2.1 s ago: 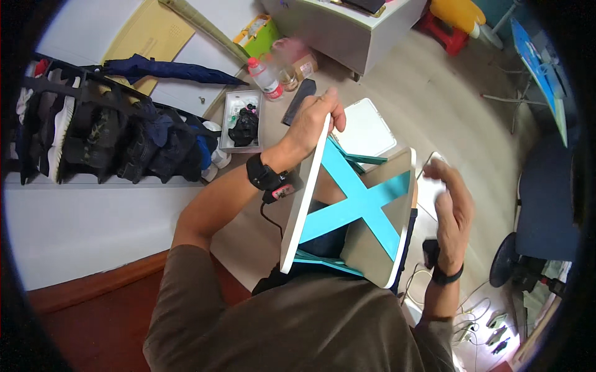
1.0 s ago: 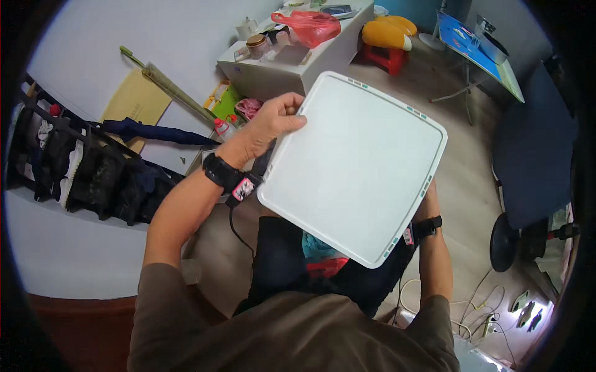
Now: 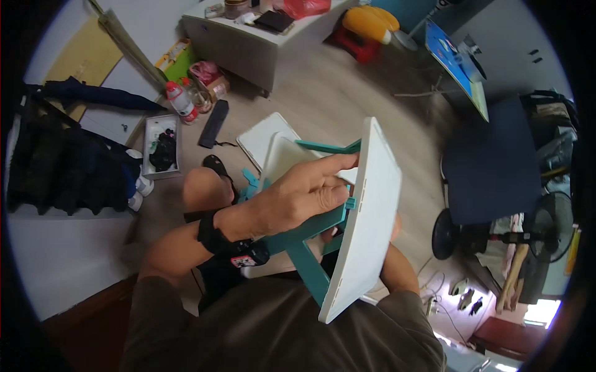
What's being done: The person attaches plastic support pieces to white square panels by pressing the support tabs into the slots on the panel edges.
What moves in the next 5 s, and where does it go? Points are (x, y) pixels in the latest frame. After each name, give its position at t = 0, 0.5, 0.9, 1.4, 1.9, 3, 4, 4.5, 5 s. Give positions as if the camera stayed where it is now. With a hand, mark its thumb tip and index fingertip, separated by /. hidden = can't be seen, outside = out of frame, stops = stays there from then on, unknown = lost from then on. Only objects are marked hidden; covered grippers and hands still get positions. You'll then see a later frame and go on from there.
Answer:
white panel rack with teal cross supports: (335, 219) (320, 273) (306, 257) (309, 253) (310, 250) (323, 237) (318, 237) (306, 243) (304, 242)
left hand: (352, 192)/(366, 161) (342, 268)/(362, 238) (350, 244)/(365, 228) (361, 243)/(353, 252) (362, 244)/(352, 262) (366, 246)/(369, 249) (358, 245)/(357, 209) (322, 292)/(328, 276) (328, 305)/(321, 278)
right hand: (364, 174)/(355, 170) (357, 212)/(350, 204) (440, 180)/(428, 160) (348, 190)/(353, 164) (366, 199)/(359, 166) (379, 192)/(373, 156) (376, 163)/(364, 147) (372, 170)/(357, 145) (378, 314)/(383, 214)

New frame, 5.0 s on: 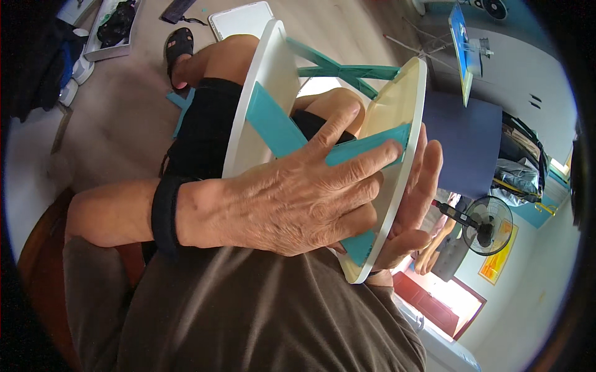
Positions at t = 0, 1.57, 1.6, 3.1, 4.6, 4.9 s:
white panel rack with teal cross supports: (328, 149) (298, 126) (295, 127) (325, 55) (299, 54) (297, 56)
white square panel with teal tabs in its slots: (319, 86) (319, 86) (319, 86) (319, 86) (313, 110) (308, 118)
left hand: (340, 235)/(340, 200) (259, 168)/(314, 128) (254, 171)/(310, 126) (312, 25)/(310, 29) (274, 50)/(269, 41) (272, 53)/(268, 45)
right hand: (433, 254)/(437, 145) (364, 136)/(352, 128) (363, 137)/(350, 129) (352, 61)/(353, 62) (314, 132)/(332, 132) (313, 140)/(322, 143)

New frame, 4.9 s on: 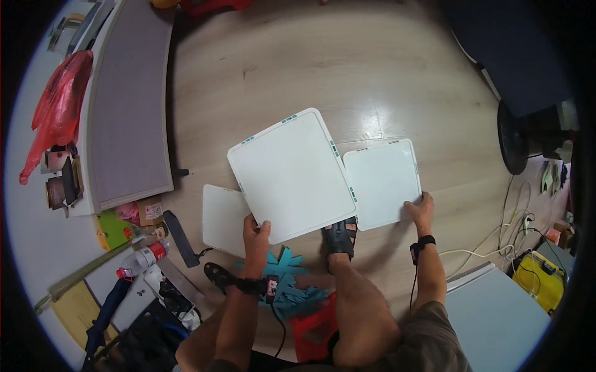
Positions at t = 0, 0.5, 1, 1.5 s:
white square panel with teal tabs in its slots: (383, 183) (398, 205) (396, 211) (397, 210)
left hand: (267, 220)/(258, 210) (266, 217)/(261, 208) (257, 218)/(257, 212) (251, 222)/(249, 215)
right hand: (407, 201)/(420, 191) (409, 234)/(412, 234) (407, 242)/(405, 245) (416, 237)/(413, 236)

